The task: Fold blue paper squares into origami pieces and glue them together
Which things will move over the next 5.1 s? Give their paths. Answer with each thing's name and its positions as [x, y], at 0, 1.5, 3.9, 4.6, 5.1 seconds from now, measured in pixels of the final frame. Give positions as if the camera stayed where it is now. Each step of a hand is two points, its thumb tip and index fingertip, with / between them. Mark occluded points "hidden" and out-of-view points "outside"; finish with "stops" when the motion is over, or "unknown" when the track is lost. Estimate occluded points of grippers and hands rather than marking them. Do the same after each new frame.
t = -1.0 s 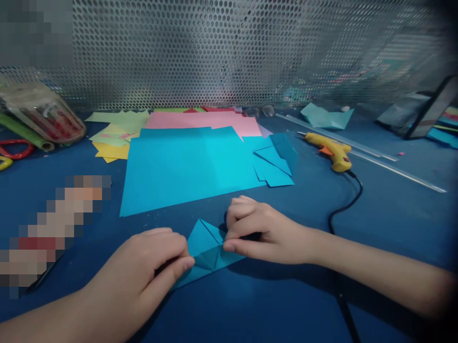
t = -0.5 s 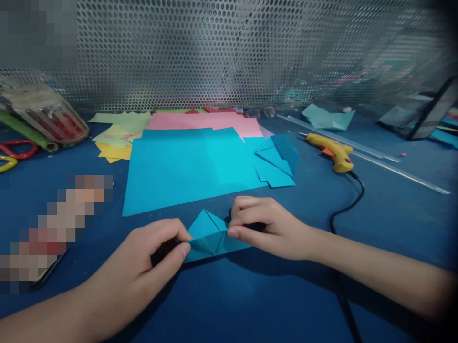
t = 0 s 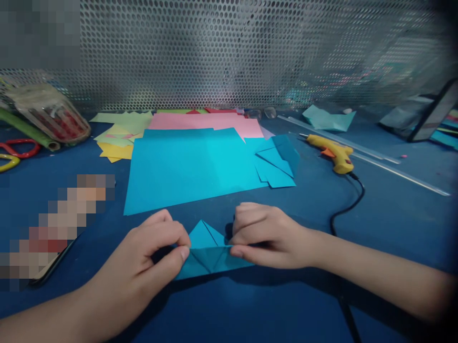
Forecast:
folded blue origami piece: [207, 252] [281, 143] [286, 146] stops
blue paper sheet: [193, 170] [195, 168] hidden [234, 269] [241, 274]
left hand: [185, 242]/[172, 268] [191, 236]/[187, 198] unknown
right hand: [232, 253]/[236, 263] [254, 172]/[246, 160] unknown

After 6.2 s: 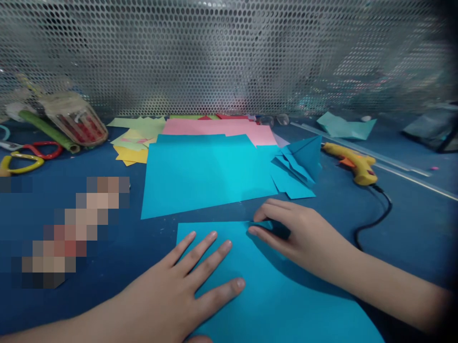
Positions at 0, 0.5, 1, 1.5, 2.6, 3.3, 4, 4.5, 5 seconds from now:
left hand: [211, 338]/[246, 286] outside/[247, 285] [208, 342]/[248, 282] outside/[249, 283] [211, 341]/[247, 277] outside/[247, 282] [205, 342]/[248, 283] [208, 342]/[248, 282] outside/[249, 282]
right hand: [253, 225]/[259, 230] [252, 221]/[261, 228] [257, 222]/[277, 230] [258, 224]/[276, 232] [258, 223]/[277, 230] [261, 223]/[273, 221] [271, 224]/[280, 225] [271, 224]/[281, 227] [279, 225]/[292, 224]

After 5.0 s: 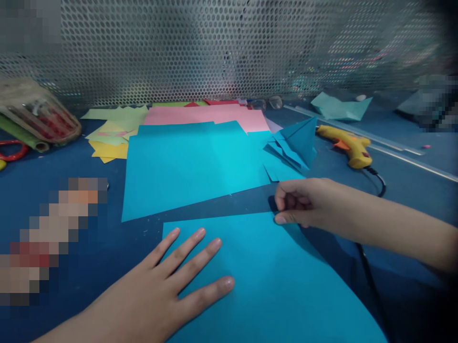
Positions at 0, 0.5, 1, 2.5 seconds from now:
right hand: [271, 217]/[284, 215] [277, 226]/[298, 217] [280, 222]/[294, 213] [265, 259]/[231, 238]

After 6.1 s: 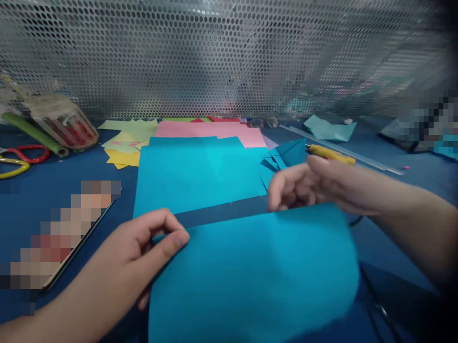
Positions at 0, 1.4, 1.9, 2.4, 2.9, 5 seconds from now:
blue paper sheet: [250, 274] [243, 282] [243, 283] [243, 281] [242, 279] [246, 282]
right hand: [292, 174]/[272, 211] [217, 226]/[201, 222] [248, 222]/[229, 221] [279, 221]/[256, 220] [306, 221]/[281, 218] [250, 237]/[229, 224]

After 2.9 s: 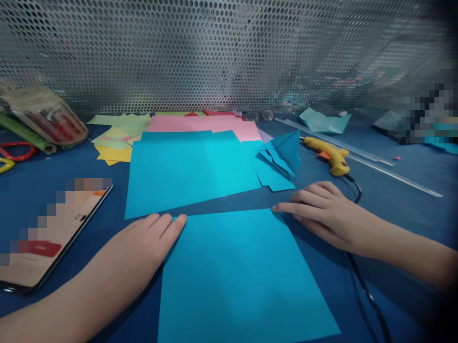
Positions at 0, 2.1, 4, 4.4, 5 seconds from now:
blue paper sheet: [235, 272] [238, 274] [237, 224] [212, 271] [220, 274]
left hand: [145, 236]/[183, 219] [123, 224]/[144, 235] [152, 301]/[209, 285] [186, 289]/[203, 234] [187, 278]/[201, 229]
right hand: [298, 213]/[274, 211] [242, 230]/[222, 218] [305, 206]/[290, 197] [293, 249]/[260, 252] [251, 207]/[241, 207]

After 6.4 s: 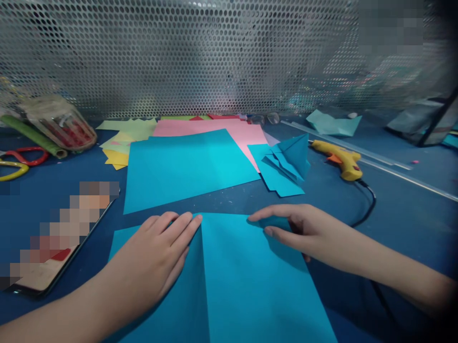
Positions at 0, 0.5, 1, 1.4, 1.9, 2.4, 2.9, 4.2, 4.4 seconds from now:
left hand: [184, 243]/[202, 223] [181, 246]/[202, 226] [170, 246]/[203, 229] [174, 253]/[203, 233] [174, 253]/[205, 236] [184, 340]/[212, 240] [188, 337]/[205, 234] [188, 333]/[205, 226] [192, 332]/[206, 225]
right hand: [262, 227]/[246, 221] [262, 227]/[248, 222] [263, 227]/[251, 222] [263, 227]/[250, 221] [264, 228]/[252, 220] [265, 227]/[252, 218] [266, 225]/[256, 219] [268, 220]/[257, 222] [269, 221]/[258, 224]

